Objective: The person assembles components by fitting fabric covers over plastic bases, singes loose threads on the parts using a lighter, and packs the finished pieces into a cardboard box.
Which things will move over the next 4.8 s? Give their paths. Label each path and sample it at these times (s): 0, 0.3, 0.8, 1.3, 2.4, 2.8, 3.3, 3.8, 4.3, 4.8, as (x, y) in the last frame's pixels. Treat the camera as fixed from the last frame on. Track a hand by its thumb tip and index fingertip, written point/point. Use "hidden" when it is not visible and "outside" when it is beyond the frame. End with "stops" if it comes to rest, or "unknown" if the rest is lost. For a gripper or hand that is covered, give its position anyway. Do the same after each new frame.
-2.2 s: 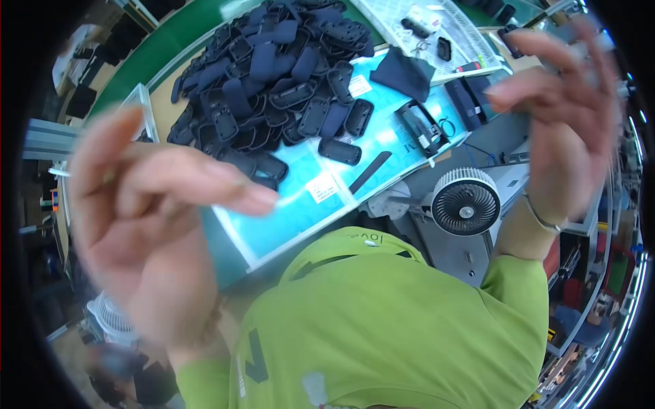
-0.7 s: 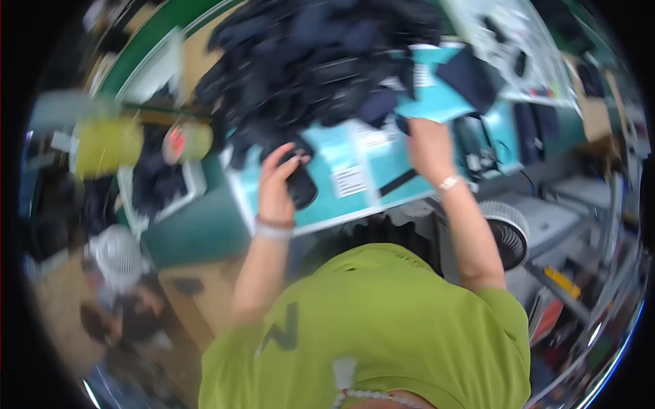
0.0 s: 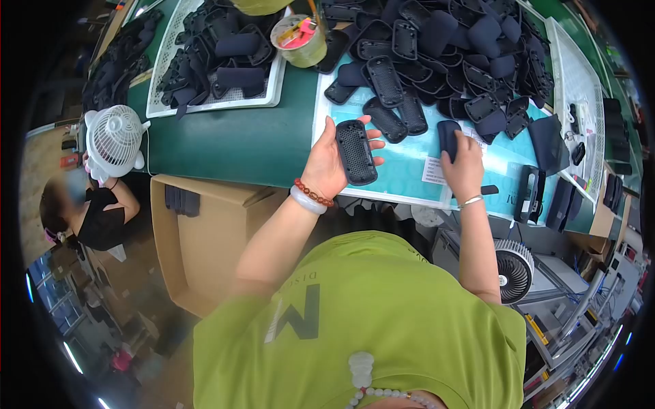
black plastic base: (355, 152) (343, 153) (343, 153) (298, 147) (282, 136) (276, 132) stops
navy fabric cover: (448, 138) (453, 140) (349, 159) (298, 150) (282, 138) (276, 133) stops
black plastic base: (385, 81) (385, 81) (385, 81) (385, 81) (402, 68) (362, 112) (335, 143) (325, 149) (316, 153) (306, 123)
navy fabric cover: hidden (445, 145) (445, 145) (445, 145) (460, 150) (430, 152) (344, 154) (332, 160) (317, 161) (304, 127)
left hand: (324, 117)/(367, 119) (309, 120)/(352, 121) (321, 128)/(348, 126) (304, 138)/(292, 130) (377, 73)/(402, 53) (359, 93)/(378, 90) (302, 129)/(351, 127) (294, 135)/(342, 132) (318, 155)/(316, 154) (303, 123)/(290, 111)
right hand: (446, 154)/(459, 130) (447, 152)/(464, 128) (347, 182)/(353, 143) (315, 170)/(322, 153) (472, 161)/(457, 146) (453, 167)/(424, 141) (344, 182)/(350, 138) (332, 188)/(338, 148) (324, 193)/(325, 159) (386, 143)/(392, 127)

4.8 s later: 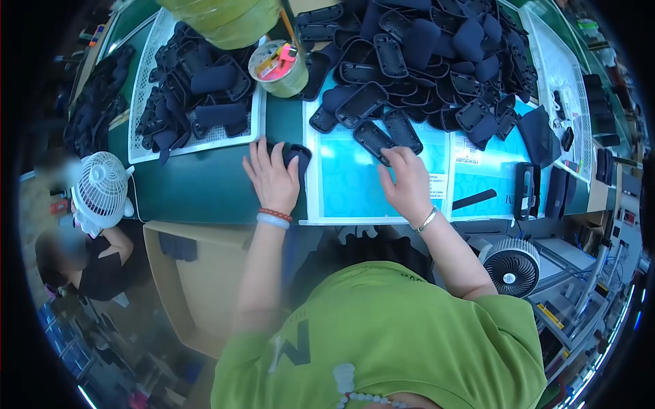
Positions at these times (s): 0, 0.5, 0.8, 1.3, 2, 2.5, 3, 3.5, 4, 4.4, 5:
black plastic base: (361, 104) (367, 98) (355, 153) (342, 164) (328, 178) hidden hidden hidden hidden hidden hidden
navy fabric cover: (375, 142) (383, 148) (417, 183) (367, 175) (332, 172) (317, 160) (315, 165) stops
black plastic base: (324, 118) (324, 118) (324, 118) (324, 118) (324, 118) (324, 118) (348, 112) (395, 157) (384, 167) (398, 170) hidden
navy fabric cover: (403, 131) (403, 131) (403, 131) (403, 131) (403, 131) (404, 127) (424, 159) (422, 152) (409, 172) (403, 169) (338, 168)
navy fabric cover: hidden hidden (348, 98) (348, 98) (348, 98) (348, 98) (358, 101) (395, 126) stops
left hand: (294, 157)/(278, 146) (369, 100)/(364, 88) (355, 145)/(361, 132) (313, 147)/(348, 134) (331, 184)/(321, 157) (323, 171)/(322, 153) (356, 112)/(340, 99) (376, 139)/(403, 138) (363, 152)/(393, 146) (404, 173)/(391, 149) (311, 184)/(301, 158)
right hand: (383, 168)/(387, 151) (404, 170)/(397, 153) (433, 195)/(436, 173) (374, 203)/(376, 165) (340, 191)/(339, 186) (408, 154)/(411, 135) (438, 173)/(447, 151) (430, 174)/(431, 154) (409, 200)/(415, 161) (392, 199)/(397, 165) (336, 186)/(355, 177)

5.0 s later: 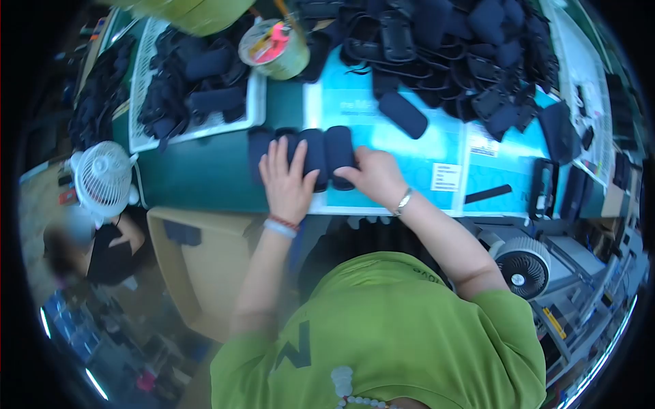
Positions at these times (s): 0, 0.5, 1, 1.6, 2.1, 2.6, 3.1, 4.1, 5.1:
black plastic base: (385, 84) (381, 80) (386, 118) (396, 148) (383, 157) (398, 169) hidden hidden hidden
navy fabric cover: (403, 113) (405, 107) (438, 126) (402, 163) (408, 183) (401, 172) (366, 157) (367, 151) (367, 151)
black plastic base: (397, 37) (397, 37) (397, 37) (397, 37) (397, 37) (397, 37) (397, 37) (386, 25) (383, 160)
navy fabric cover: hidden hidden hidden hidden hidden hidden hidden (497, 177) (408, 184)
left hand: (312, 171)/(302, 144) (387, 89)/(366, 78) (389, 114)/(392, 105) (369, 136)/(401, 134) (350, 136)/(391, 133) (388, 146)/(393, 140) (308, 174)/(305, 163) (390, 33)/(381, 14) (353, 126)/(389, 114)
right hand: (339, 174)/(360, 165) (422, 132)/(418, 123) (451, 150)/(446, 125) (402, 177)/(408, 151) (407, 203)/(417, 168) (394, 197)/(408, 154) (368, 166)/(380, 161) (479, 171)/(495, 151) (388, 197)/(403, 151)

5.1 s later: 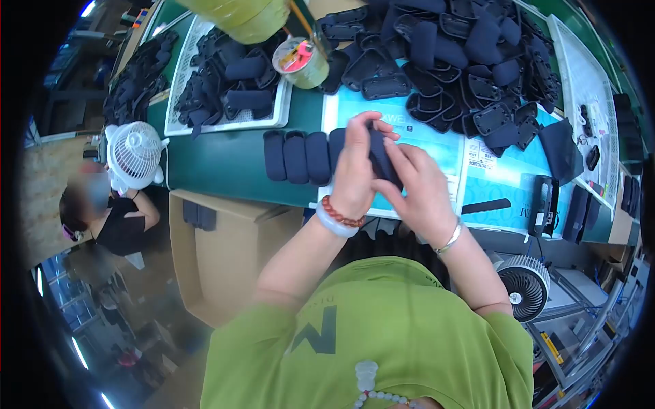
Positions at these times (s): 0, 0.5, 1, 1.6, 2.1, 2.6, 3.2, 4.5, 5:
navy fabric cover: (383, 158) (402, 175) (395, 158) (391, 164) stops
black plastic base: (387, 87) (387, 87) (397, 82) (406, 62) (399, 114) (385, 113) (403, 145) hidden hidden
navy fabric cover: hidden hidden hidden (494, 42) (425, 131) (389, 128) (408, 151) (417, 158) (412, 152)
left hand: (349, 120)/(382, 116) (391, 173)/(378, 147) (380, 95)/(378, 81) (388, 57)/(393, 50) (357, 85)/(405, 89) (353, 100)/(398, 99) (389, 114)/(411, 128) (392, 177)/(399, 153) (396, 142)/(397, 124)
right hand: (378, 185)/(390, 144) (405, 185)/(409, 165) (410, 160)/(414, 139) (507, 40)/(495, 34) (429, 105)/(427, 103) (395, 118)/(400, 113) (399, 175)/(415, 143) (420, 161)/(423, 166) (441, 146)/(444, 136)

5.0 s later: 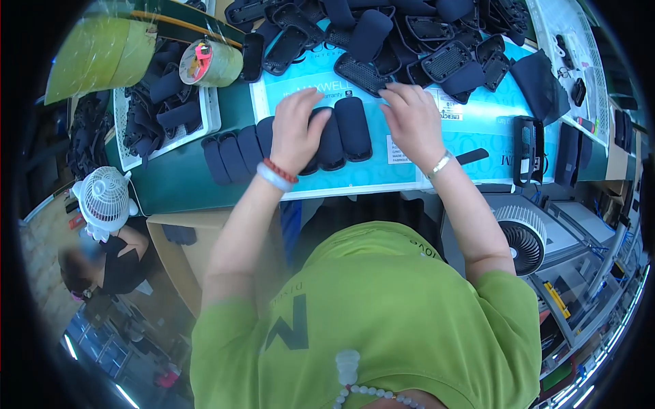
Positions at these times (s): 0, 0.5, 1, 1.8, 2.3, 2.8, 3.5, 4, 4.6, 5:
black plastic base: hidden (339, 40) (354, 17) (238, 122) (240, 123) (311, 134) (389, 116) hidden hidden hidden
navy fabric cover: (362, 75) (362, 75) (372, 58) (281, 112) (289, 124) (334, 138) (393, 122) (345, 124) stops
black plastic base: (286, 50) (286, 50) (286, 50) (286, 50) (286, 50) (286, 50) (286, 50) (291, 50) (301, 81) (283, 97)
navy fabric cover: hidden hidden hidden hidden hidden hidden hidden hidden (348, 96) (308, 114)
left hand: (329, 117)/(324, 96) (354, 61)/(342, 38) (382, 33)/(349, 3) (187, 120)/(239, 80) (191, 128)/(250, 83) (268, 121)/(331, 115) (323, 129)/(320, 114) (297, 63)/(291, 55) (242, 62)/(309, 40) (231, 95)/(299, 62)
right hand: (384, 108)/(385, 96) (425, 109)/(416, 94) (373, 82)/(369, 78) (306, 122)/(291, 130) (314, 141)/(301, 152) (329, 172)/(321, 156) (396, 130)/(405, 137) (457, 80)/(461, 66) (371, 79)/(351, 75) (323, 96)/(322, 93)

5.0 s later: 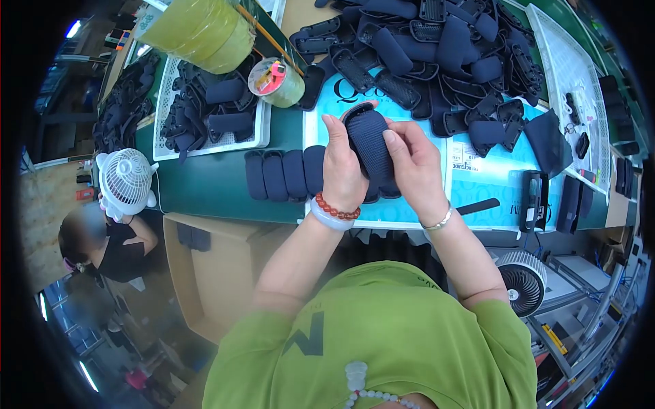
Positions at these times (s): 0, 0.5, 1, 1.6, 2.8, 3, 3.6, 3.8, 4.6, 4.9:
black plastic base: (358, 128) (398, 188) hidden hidden hidden hidden hidden hidden hidden hidden
navy fabric cover: (372, 146) (400, 196) (451, 170) (397, 178) (383, 176) stops
left hand: (319, 114)/(372, 103) (398, 196)/(396, 183) (424, 198)/(428, 165) (375, 208)/(382, 175) (236, 114)/(214, 97) (243, 95)/(222, 80) (179, 134)/(162, 135) (190, 122)/(176, 129) (222, 89)/(204, 83) (219, 90)/(202, 86)
right hand: (388, 134)/(385, 132) (406, 192)/(407, 178) (453, 177)/(459, 162) (398, 183)/(405, 167) (426, 205)/(433, 193) (435, 208)/(440, 195) (444, 204)/(448, 191) (430, 205)/(435, 191) (434, 211)/(438, 195) (444, 211)/(449, 197)

